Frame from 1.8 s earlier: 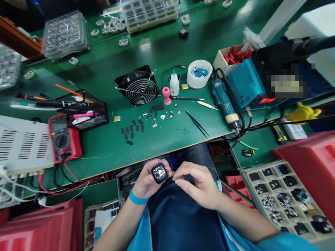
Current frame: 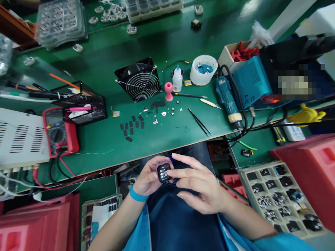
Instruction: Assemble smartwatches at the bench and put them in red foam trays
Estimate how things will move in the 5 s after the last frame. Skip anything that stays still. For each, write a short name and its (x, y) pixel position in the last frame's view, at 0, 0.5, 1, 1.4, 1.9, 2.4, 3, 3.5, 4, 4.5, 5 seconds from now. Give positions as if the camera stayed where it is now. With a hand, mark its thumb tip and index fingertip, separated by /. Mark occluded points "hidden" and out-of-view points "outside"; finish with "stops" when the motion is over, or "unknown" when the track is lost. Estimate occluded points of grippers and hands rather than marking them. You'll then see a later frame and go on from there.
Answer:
purple smartwatch body: (164, 172) (164, 171) (163, 171) (164, 170) (164, 171) (164, 171) (168, 168) (170, 167) stops
left hand: (158, 175)/(167, 161) (158, 175)/(166, 159) (158, 175)/(166, 159) (158, 174)/(165, 159) (158, 175)/(165, 159) (158, 175)/(166, 159) (166, 176)/(168, 159) (172, 176)/(168, 160) (173, 174)/(167, 160) (174, 173)/(167, 160) (175, 172)/(168, 159)
right hand: (179, 194)/(175, 192) (178, 194)/(175, 193) (178, 191)/(176, 192) (180, 189)/(177, 190) (183, 184)/(179, 186) (182, 183)/(179, 184) (178, 172)/(173, 173) (179, 173)/(172, 171) (178, 173)/(171, 169) (177, 169)/(173, 170) (177, 169)/(174, 171)

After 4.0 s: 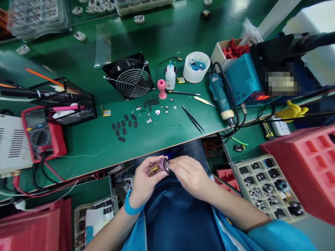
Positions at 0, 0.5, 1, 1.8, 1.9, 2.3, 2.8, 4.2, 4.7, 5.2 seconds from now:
purple smartwatch body: (164, 165) (165, 165) (165, 165) (165, 165) (166, 166) (163, 165) (145, 142) (147, 145) stops
left hand: (168, 173)/(162, 159) (169, 172)/(162, 159) (170, 171)/(163, 159) (169, 173)/(164, 158) (169, 173)/(163, 159) (164, 171)/(159, 157) (148, 146)/(149, 134) (136, 153)/(145, 149) (141, 157)/(146, 155) (143, 156)/(147, 150)
right hand: (172, 172)/(166, 169) (171, 168)/(167, 169) (171, 168)/(168, 170) (173, 165)/(172, 170) (173, 165)/(172, 170) (174, 162)/(171, 167) (159, 114)/(159, 119) (144, 157)/(145, 146) (147, 158)/(144, 153) (147, 154)/(143, 155)

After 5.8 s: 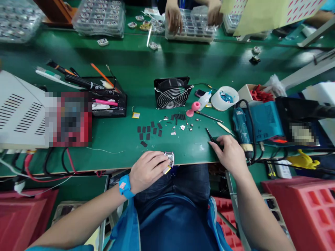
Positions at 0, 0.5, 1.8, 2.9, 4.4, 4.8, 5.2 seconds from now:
black tweezers: (214, 140) (192, 139) (194, 154) (195, 156) (196, 162) (202, 157) (210, 147)
right hand: (211, 140)/(216, 142) (177, 144)/(180, 141) (180, 152)/(180, 154) (181, 154)/(179, 157) (179, 162)/(176, 164) (186, 155)/(182, 158) (197, 144)/(193, 151)

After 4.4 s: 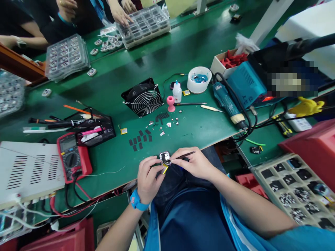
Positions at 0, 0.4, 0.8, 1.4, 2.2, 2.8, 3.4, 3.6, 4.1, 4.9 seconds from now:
purple smartwatch body: (165, 158) (166, 158) (165, 160) (163, 159) (165, 161) (168, 166) (168, 164) (167, 162) (168, 164) (177, 174)
black tweezers: (183, 155) (186, 149) (191, 137) (199, 140) stops
left hand: (163, 167)/(163, 169) (164, 167)/(169, 162) (161, 169)/(169, 164) (163, 163)/(163, 151) (164, 164)/(164, 157) (168, 169)/(164, 161) (169, 168)/(163, 162) (169, 166)/(163, 162) (168, 168)/(163, 164) (177, 175)/(174, 166)
right hand: (171, 161)/(169, 163) (174, 152)/(173, 156) (180, 138)/(183, 145) (165, 163)/(166, 165) (167, 162)/(171, 169) (168, 165)/(172, 166) (170, 164)/(172, 161) (172, 163)/(173, 167) (172, 163)/(177, 170) (178, 174)/(183, 170)

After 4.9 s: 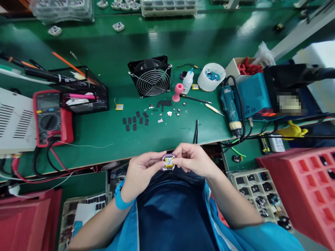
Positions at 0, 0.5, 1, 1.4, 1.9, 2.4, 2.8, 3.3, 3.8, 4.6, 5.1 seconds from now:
purple smartwatch body: (169, 162) (167, 156) (156, 138) (158, 141) (157, 142) (158, 141) (158, 141) (157, 144) stops
black tweezers: (196, 134) (196, 134) (198, 134) (195, 129) (191, 127) (191, 127) (191, 127) (191, 127) (186, 128) (172, 135) (170, 137)
left hand: (168, 162)/(166, 154) (169, 158)/(168, 154) (156, 138)/(158, 132) (155, 147)/(154, 146) (155, 148)/(159, 143) (156, 146)/(162, 141) (158, 146)/(162, 142) (156, 148)/(158, 143) (154, 147)/(161, 144) (156, 147)/(159, 146) (156, 148)/(160, 147)
right hand: (170, 162)/(174, 159) (167, 157)/(170, 159) (191, 131)/(196, 136) (190, 127)/(191, 131) (160, 144)/(161, 147) (161, 143)/(164, 147) (164, 145)/(161, 146) (165, 148)/(162, 149) (184, 128)/(187, 132) (157, 140)/(154, 143) (155, 141)/(152, 146)

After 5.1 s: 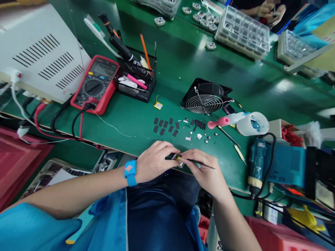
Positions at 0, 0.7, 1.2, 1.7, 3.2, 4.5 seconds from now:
black tweezers: (199, 162) (198, 165) (200, 168) (200, 171) (200, 165) (204, 170)

